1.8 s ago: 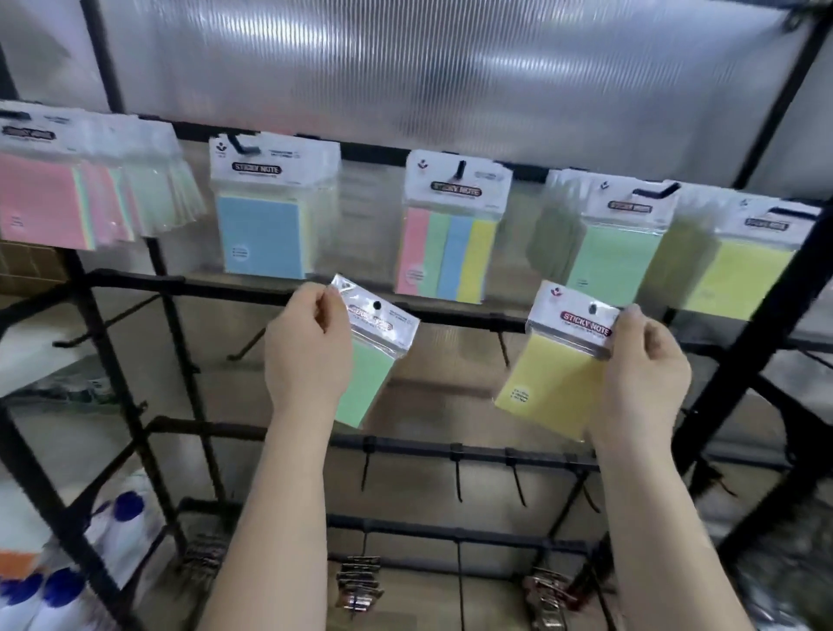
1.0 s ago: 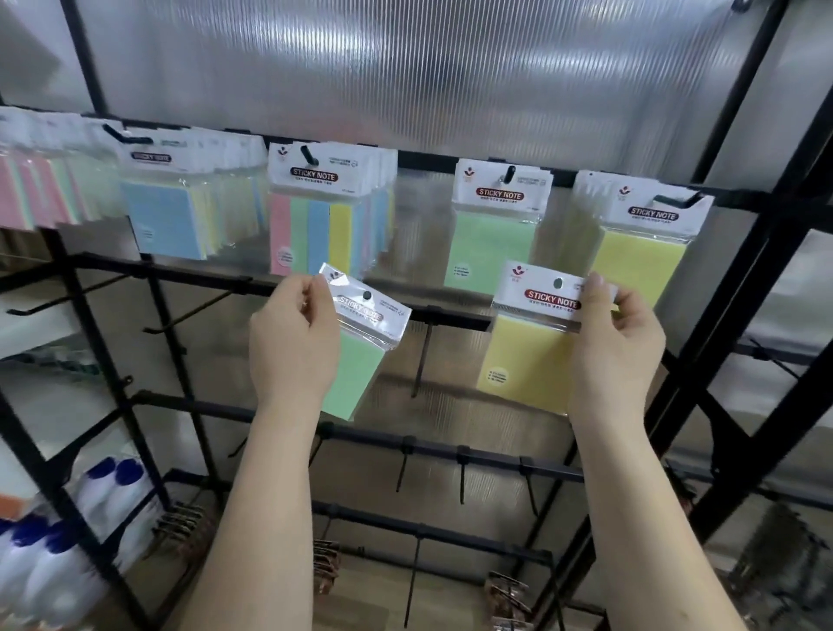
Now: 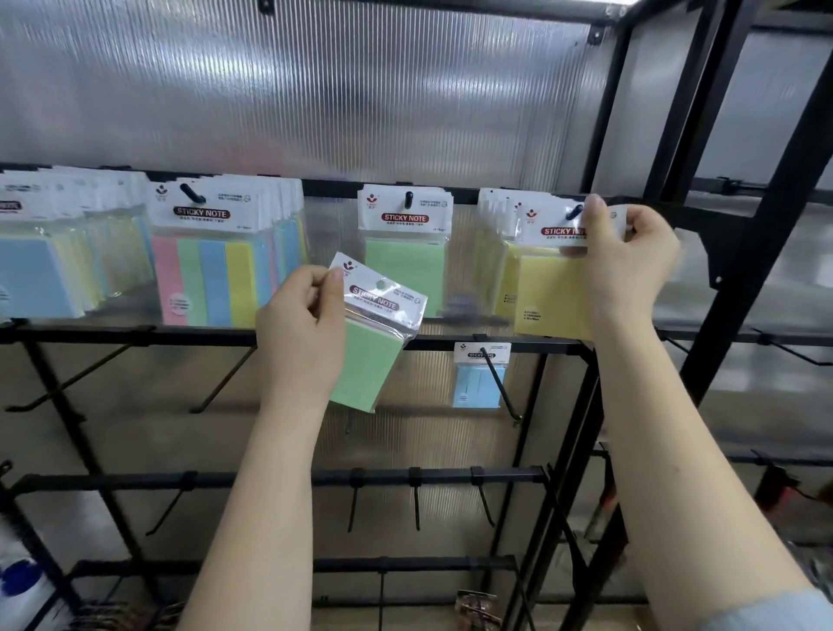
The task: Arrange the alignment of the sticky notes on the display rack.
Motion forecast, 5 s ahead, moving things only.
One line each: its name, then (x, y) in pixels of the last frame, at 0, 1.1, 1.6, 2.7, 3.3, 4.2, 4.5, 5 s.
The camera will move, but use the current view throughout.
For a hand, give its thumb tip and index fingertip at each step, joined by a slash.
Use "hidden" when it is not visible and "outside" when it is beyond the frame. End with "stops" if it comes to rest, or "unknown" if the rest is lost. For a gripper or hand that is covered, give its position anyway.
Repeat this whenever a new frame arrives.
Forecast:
yellow sticky note pack: (560, 269) (541, 262) stops
green sticky note pack: (372, 333) (417, 249) (415, 260) (405, 259) stops
blue sticky note pack: (479, 376) (479, 376) (479, 376) (477, 374) (478, 378) (475, 383) (490, 409) (536, 462)
left hand: (332, 268)/(340, 294) (381, 180)/(383, 216) (369, 203)/(364, 236) (348, 347)/(354, 354) (358, 365)/(365, 375) (350, 370)/(355, 379) (366, 368)/(371, 381) (449, 365)/(449, 381)
right hand: (594, 194)/(593, 227) (556, 317)/(554, 319) (539, 368)/(525, 377) (504, 360)/(507, 358) (499, 363)/(505, 372) (499, 367)/(492, 378) (523, 389)/(512, 403) (560, 402)/(566, 436)

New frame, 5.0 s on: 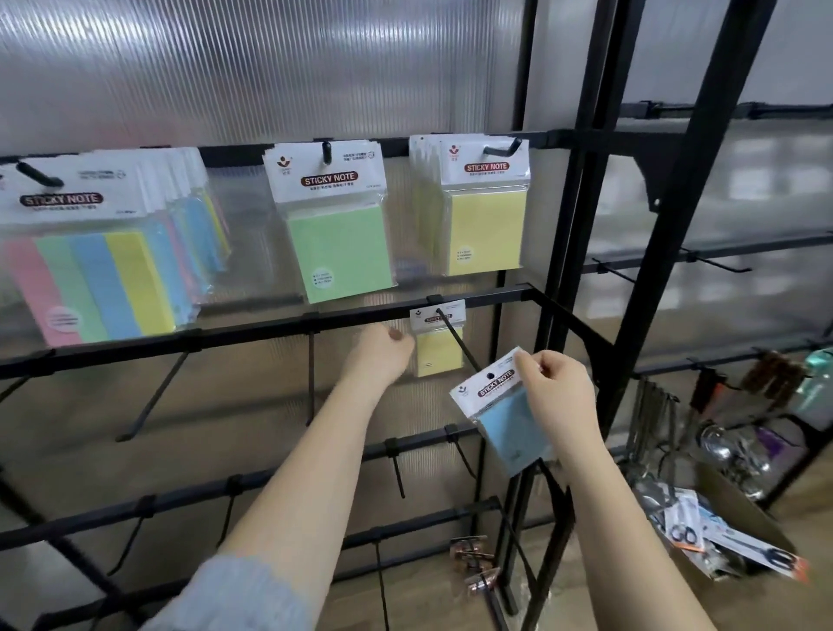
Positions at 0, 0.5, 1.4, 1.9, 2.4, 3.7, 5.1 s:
blue sticky note pack: (508, 414) (578, 407) (644, 389) (637, 371) (638, 372) (624, 358) outside
yellow sticky note pack: (439, 338) (444, 339) (488, 396) (502, 391) (576, 230) (542, 205) (178, 291)
left hand: (406, 331)/(408, 348) (429, 316)/(417, 323) (445, 349)/(458, 363) (449, 326)/(454, 349) (499, 150)/(497, 199) (475, 145)/(450, 166) outside
right hand: (522, 349)/(532, 381) (605, 332)/(611, 377) (672, 309)/(649, 352) (673, 295)/(652, 330) (676, 293)/(658, 338) (656, 279)/(642, 327) outside

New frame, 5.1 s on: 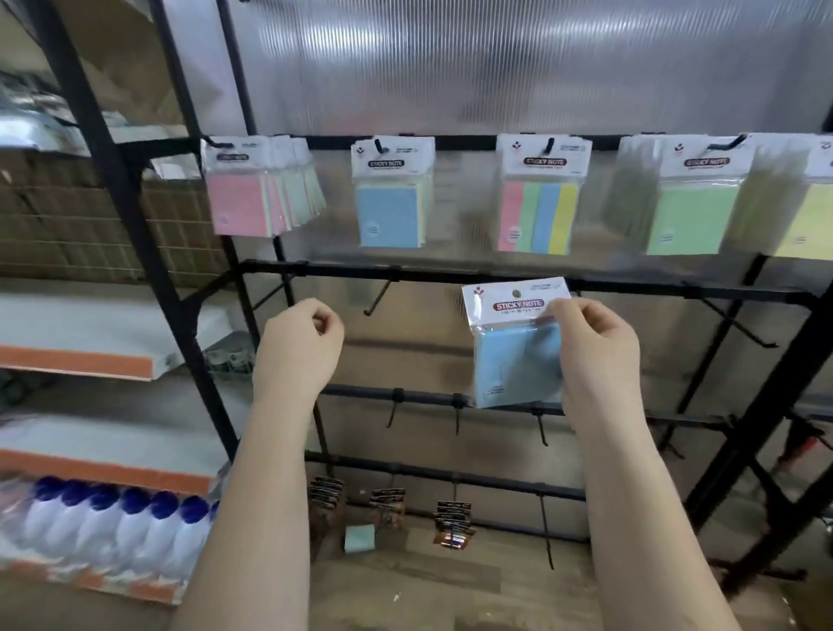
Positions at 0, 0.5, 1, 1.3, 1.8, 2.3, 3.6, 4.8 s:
blue sticky note pack: (517, 343) (401, 260) (381, 193) (382, 189) (383, 194) (364, 188) stops
left hand: (329, 312)/(338, 321) (262, 304)/(267, 305) (266, 278)/(272, 280) (270, 261)/(278, 265) (261, 239)/(269, 246) (187, 214)/(199, 219) (244, 145)/(261, 138) (276, 138)/(284, 146)
right hand: (550, 308)/(541, 317) (421, 207)/(426, 221) (403, 143)/(408, 153) (407, 139)/(412, 147) (397, 149)/(412, 129) (353, 180)/(383, 158) (246, 175)/(256, 151) (246, 180)/(258, 163)

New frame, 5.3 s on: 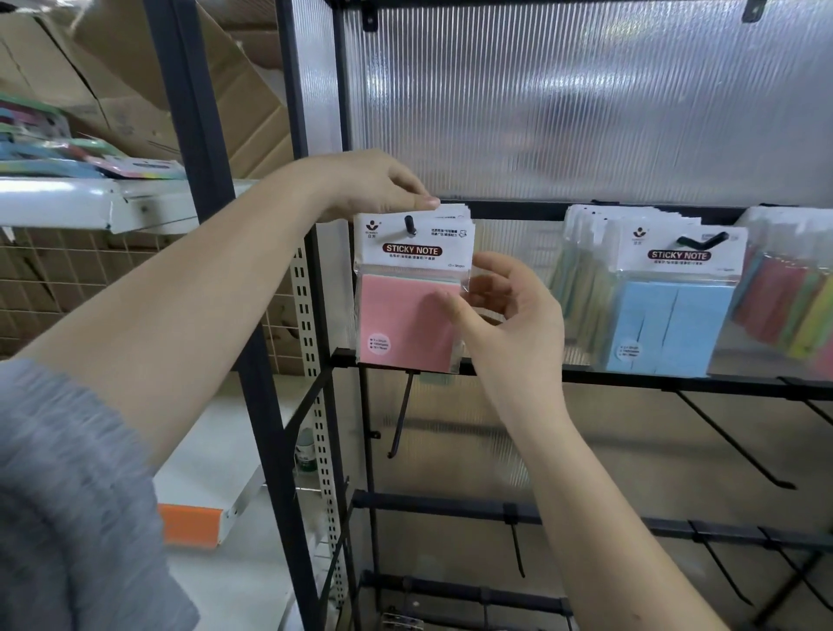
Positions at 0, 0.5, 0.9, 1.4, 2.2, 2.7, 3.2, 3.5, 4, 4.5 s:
blue sticky note pack: (669, 302) (669, 302) (669, 302) (669, 302) (667, 304) (680, 305) (691, 301) (687, 305) (692, 301) (696, 304)
pink sticky note pack: (410, 295) (411, 296) (412, 299) (464, 352) stops
left hand: (442, 203)/(437, 211) (435, 203)/(425, 209) (426, 212)/(429, 219) (463, 206)/(464, 211) (656, 212)/(648, 223) (652, 194)/(645, 203) (648, 218)/(638, 221) (655, 218)/(648, 225) (634, 211)/(625, 210) (643, 210)/(629, 223)
right hand: (439, 286)/(464, 250) (453, 285)/(470, 261) (467, 300)/(480, 284) (535, 330)/(543, 317) (713, 266)/(720, 250) (715, 256)/(724, 270) (736, 252)/(740, 262) (718, 258)/(728, 254) (694, 267)/(713, 257) (709, 260)/(710, 265)

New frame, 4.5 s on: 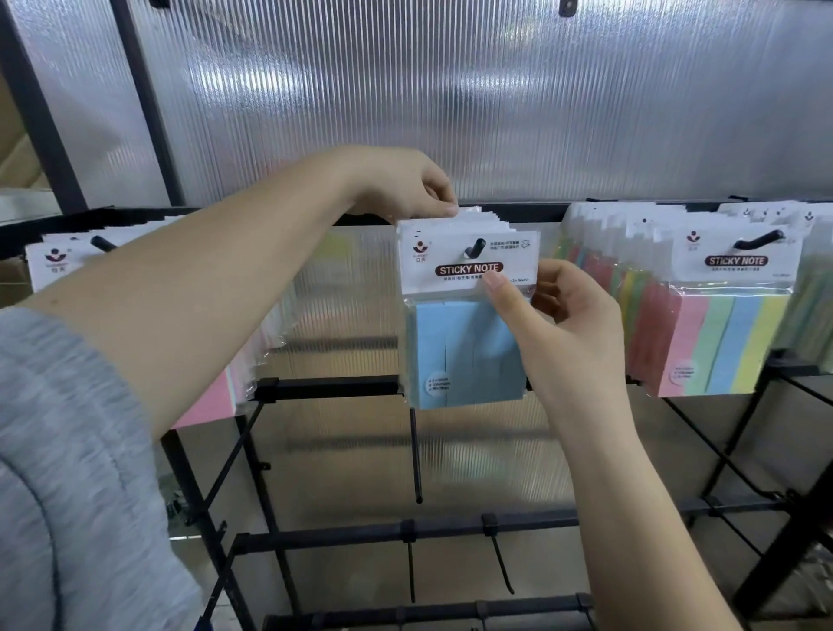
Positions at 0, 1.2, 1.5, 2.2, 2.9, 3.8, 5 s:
blue sticky note pack: (467, 320) (495, 320) stops
left hand: (461, 212)/(452, 225) (457, 201)/(453, 210) (526, 212)/(516, 218) (745, 243)/(708, 221) (718, 221)/(694, 217) (826, 194)/(815, 204) outside
right hand: (491, 267)/(498, 271) (555, 293)/(546, 281) (613, 330)/(601, 328) (807, 408)/(794, 399) (762, 310)/(777, 265) outside outside

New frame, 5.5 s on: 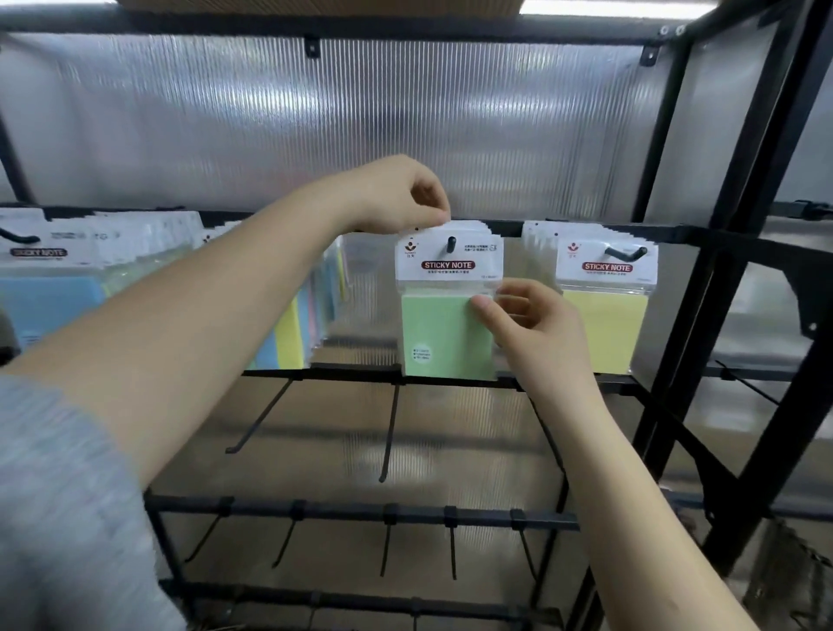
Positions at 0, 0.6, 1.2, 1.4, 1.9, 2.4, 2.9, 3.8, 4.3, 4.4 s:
yellow sticky note pack: (605, 308) (605, 308) (605, 308) (605, 308) (605, 308) (605, 308) (605, 308) (617, 316) stops
left hand: (450, 218)/(449, 223) (456, 223)/(454, 229) (451, 209)/(456, 214) (449, 219)/(450, 222) (449, 223)/(450, 226) (456, 216)/(453, 222) (465, 214)/(461, 221) (598, 246)/(612, 241) (611, 217)/(609, 230) (603, 212)/(595, 221)
right hand: (475, 294)/(485, 289) (473, 295)/(489, 284) (475, 295)/(487, 282) (475, 297)/(487, 284) (477, 298)/(486, 285) (486, 306)/(495, 291) (598, 306)/(595, 296) (629, 299)/(669, 265) (646, 306)/(673, 282) (648, 310)/(672, 285)

